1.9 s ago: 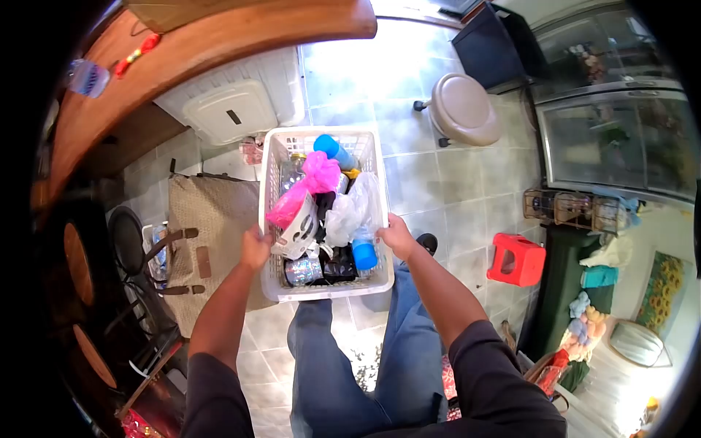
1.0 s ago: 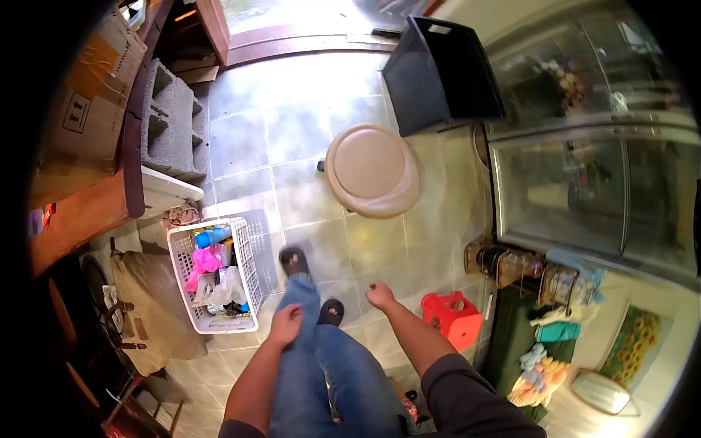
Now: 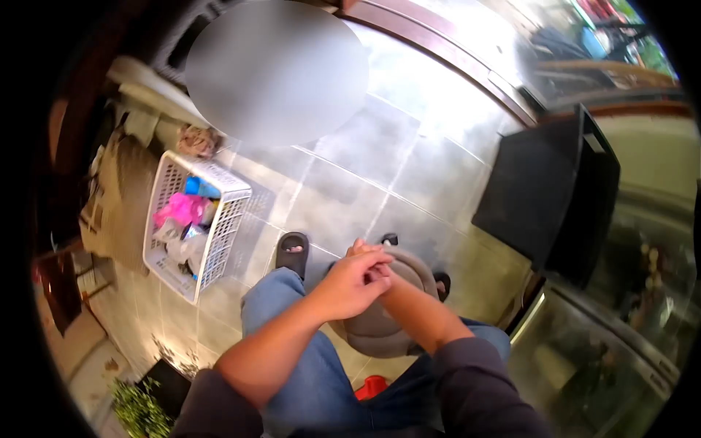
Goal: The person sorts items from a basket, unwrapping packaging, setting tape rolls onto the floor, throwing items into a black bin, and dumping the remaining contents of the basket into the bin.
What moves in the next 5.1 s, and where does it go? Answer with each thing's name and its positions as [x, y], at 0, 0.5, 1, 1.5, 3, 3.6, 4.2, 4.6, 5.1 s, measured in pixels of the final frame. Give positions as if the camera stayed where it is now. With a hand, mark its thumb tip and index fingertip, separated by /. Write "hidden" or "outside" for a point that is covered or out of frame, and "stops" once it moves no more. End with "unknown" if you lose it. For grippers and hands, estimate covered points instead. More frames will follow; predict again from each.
black plastic bin: [550, 197] [550, 197] [550, 197] [542, 192] [319, 199] [297, 201] stops
translucent white plastic bag: [189, 247] [189, 247] [189, 247] [192, 241] [98, 278] [89, 331] [77, 350] [84, 157] [320, 223]
number 6 foil balloon packet: [168, 232] [168, 232] [168, 232] [168, 232] [168, 232] [168, 232] [168, 232] [165, 222] [161, 209]
left hand: [385, 280]/[390, 260] [369, 290]/[373, 276] [280, 334]/[269, 320] [201, 258]/[176, 248] [78, 301]/[77, 297] [77, 368]/[79, 365] unknown
right hand: [352, 265]/[354, 263] [332, 294]/[333, 287] [500, 175]/[520, 163] [555, 233]/[563, 227] [365, 335]/[365, 336] [165, 362]/[162, 342] [132, 328]/[144, 321] [151, 310]/[149, 303] [143, 317]/[145, 314]

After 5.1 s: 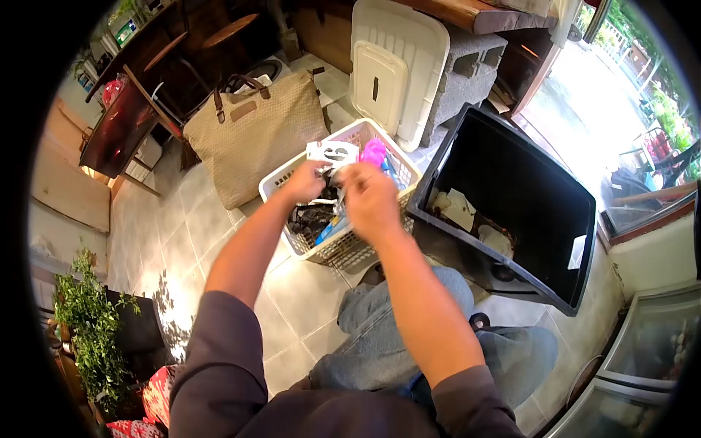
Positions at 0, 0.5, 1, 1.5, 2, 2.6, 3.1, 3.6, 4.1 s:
number 6 foil balloon packet: [332, 155] [333, 160] [295, 96] [247, 111] [144, 131] [254, 141] [237, 155] [258, 129] [285, 120]
left hand: [321, 178]/[330, 164] [320, 163]/[317, 165] [268, 80]/[270, 80] [208, 95]/[213, 95] [87, 130]/[98, 113] [196, 113]/[205, 108] [188, 122]/[187, 122] [204, 114]/[205, 106] [252, 126]/[251, 99]
right hand: [344, 176]/[343, 179] [297, 260]/[301, 257] [284, 241]/[270, 232] [277, 164]/[281, 163] [335, 187]/[354, 145] [300, 166]/[298, 165] [304, 196]/[283, 177] [283, 187]/[287, 180] [300, 171]/[297, 175]

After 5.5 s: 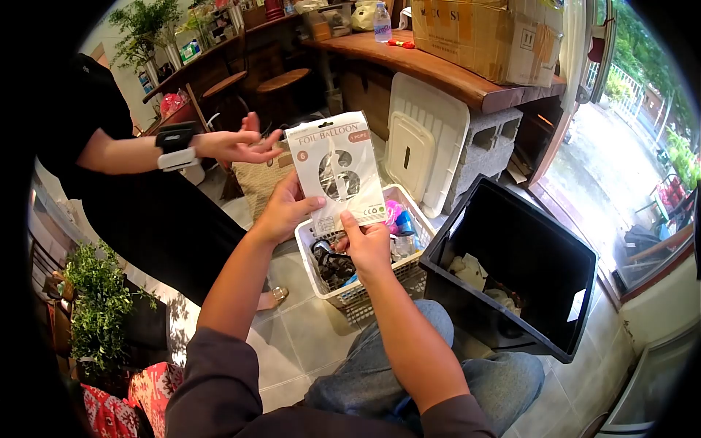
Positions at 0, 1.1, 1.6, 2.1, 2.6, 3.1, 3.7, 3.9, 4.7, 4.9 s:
silver foil balloon packet: hidden [387, 243] [351, 231] [348, 238] [338, 204] [297, 207] [217, 148] [184, 125] [158, 86] hidden
tangled white ribbon: hidden hidden hidden hidden [371, 250] [346, 233] [370, 237] [367, 240] [377, 241] [384, 243]
left hand: [324, 201]/[324, 168] [380, 242]/[366, 245] [340, 224]/[344, 222] [315, 224]/[318, 225] [333, 217]/[334, 214] [292, 194]/[293, 194] [194, 149]/[200, 149] [156, 129]/[163, 126] [152, 72]/[150, 68] [203, 99]/[191, 75]
right hand: [343, 212]/[340, 215] [351, 284]/[351, 282] [368, 237]/[383, 234] [369, 221]/[366, 219] [378, 205]/[370, 207] [350, 239]/[352, 240] [367, 237]/[371, 231] [363, 242]/[366, 239] [375, 243]/[377, 241] [393, 230]/[392, 229]

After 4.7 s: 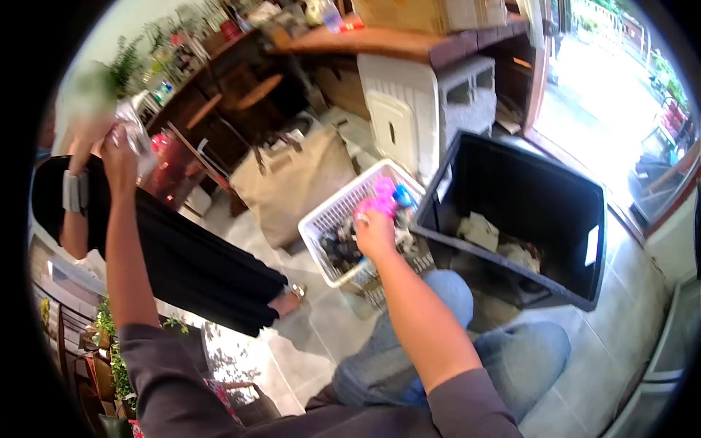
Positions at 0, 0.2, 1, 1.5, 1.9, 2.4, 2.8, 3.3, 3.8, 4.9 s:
black plastic bag: [342, 246] [342, 246] [342, 246] [342, 246] [342, 246] [316, 249] [331, 262] [333, 271] [331, 258] [326, 251]
tangled white ribbon: [363, 218] [372, 219] [308, 209] [268, 196] [260, 201] [270, 205] [279, 214] [326, 231] [314, 235] hidden
small clear tape roll: hidden hidden hidden hidden hidden hidden hidden [334, 235] [298, 222] [297, 327]
long white film roll: hidden hidden [346, 239] [321, 215] [316, 215] [304, 207] [305, 230] hidden hidden hidden
left hand: [123, 128]/[120, 124] [169, 135]/[153, 121] [296, 194]/[296, 192] [247, 180]/[251, 185] [246, 187]/[251, 197] [270, 204]/[266, 201] [283, 218]/[240, 194] [327, 240]/[332, 227] [283, 214]/[287, 216] [281, 327]/[281, 325]
right hand: [360, 220]/[364, 218] [378, 204]/[377, 203] [372, 221]/[375, 216] [352, 242]/[361, 228] [343, 268]/[352, 235] [341, 241]/[354, 231] [340, 238]/[348, 226] [333, 239]/[340, 225] [339, 237]/[345, 226] [316, 225]/[325, 217]

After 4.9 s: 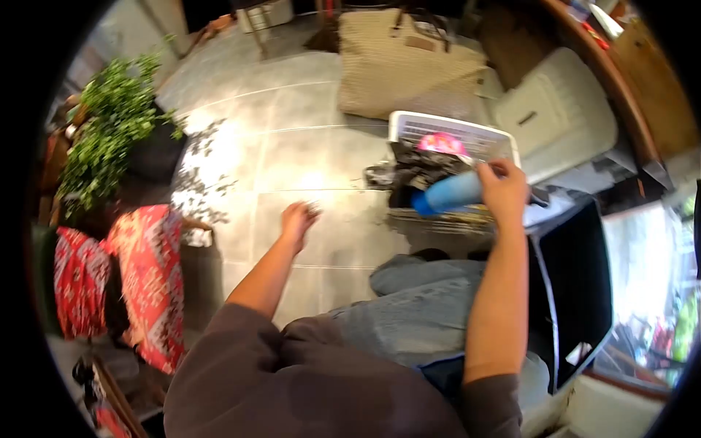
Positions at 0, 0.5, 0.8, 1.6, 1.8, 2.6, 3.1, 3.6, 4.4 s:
blue spray can: [451, 193] [448, 208] [456, 216] [604, 272] [605, 270] [537, 263] [537, 263] hidden hidden
black plastic bag: [422, 170] [440, 169] [457, 185] [478, 177] [485, 180] [497, 196] [518, 161] [598, 168] [581, 273]
tangled white ribbon: hidden [426, 163] [439, 178] [442, 160] [443, 164] [451, 168] [465, 128] [473, 167] [459, 171]
small clear tape roll: [312, 208] [286, 244] [286, 244] [286, 244] [286, 244] [286, 244] hidden hidden hidden
left hand: [306, 206]/[308, 203] [415, 202]/[422, 164] [420, 177]/[420, 167] [426, 169]/[425, 166] [428, 172]/[426, 170] [436, 176]/[433, 174] [452, 147]/[467, 153] [457, 155]/[458, 159] [457, 184]/[460, 178]
right hand: [481, 166]/[490, 164] [465, 191]/[473, 174] [482, 205]/[489, 190] [629, 316]/[622, 309] [616, 312]/[610, 301] [602, 309]/[594, 308] [491, 189]/[507, 192] [578, 207]/[582, 183] [558, 336]/[568, 334]

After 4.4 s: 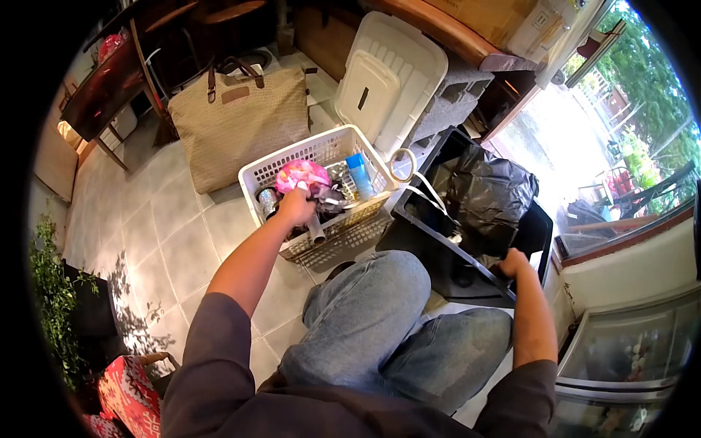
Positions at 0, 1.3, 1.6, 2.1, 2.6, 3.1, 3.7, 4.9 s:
black plastic bag: [487, 197] [510, 182] [546, 194] [519, 215] [503, 229] [497, 221] [506, 216] [522, 212]
tangled white ribbon: [307, 192] [483, 149] [535, 168] [514, 199] [537, 218] [527, 210] [527, 189] [545, 179]
glittery silver ribbon spool: [332, 200] [437, 144] [491, 139] [501, 166] [524, 192] [509, 182] [272, 244] hidden
long white film roll: [313, 226] [480, 144] [538, 157] [521, 183] [561, 198] [555, 235] [561, 226] [566, 232]
beige masking tape roll: [402, 165] [419, 189] [487, 204] [469, 226] [483, 228] [486, 221] hidden hidden
left hand: [311, 204]/[312, 197] [381, 138]/[364, 118] [489, 152]/[480, 138] [511, 169]/[498, 150] [533, 208]/[530, 166] [532, 212]/[519, 148] [285, 243]/[268, 226] [524, 256]/[530, 214]
right hand: [499, 265]/[509, 256] [513, 191]/[496, 188] [545, 208]/[527, 200] [507, 233]/[507, 232] [523, 205]/[530, 196] [540, 217]/[540, 223] [558, 213]/[548, 204] [570, 218]/[555, 202]

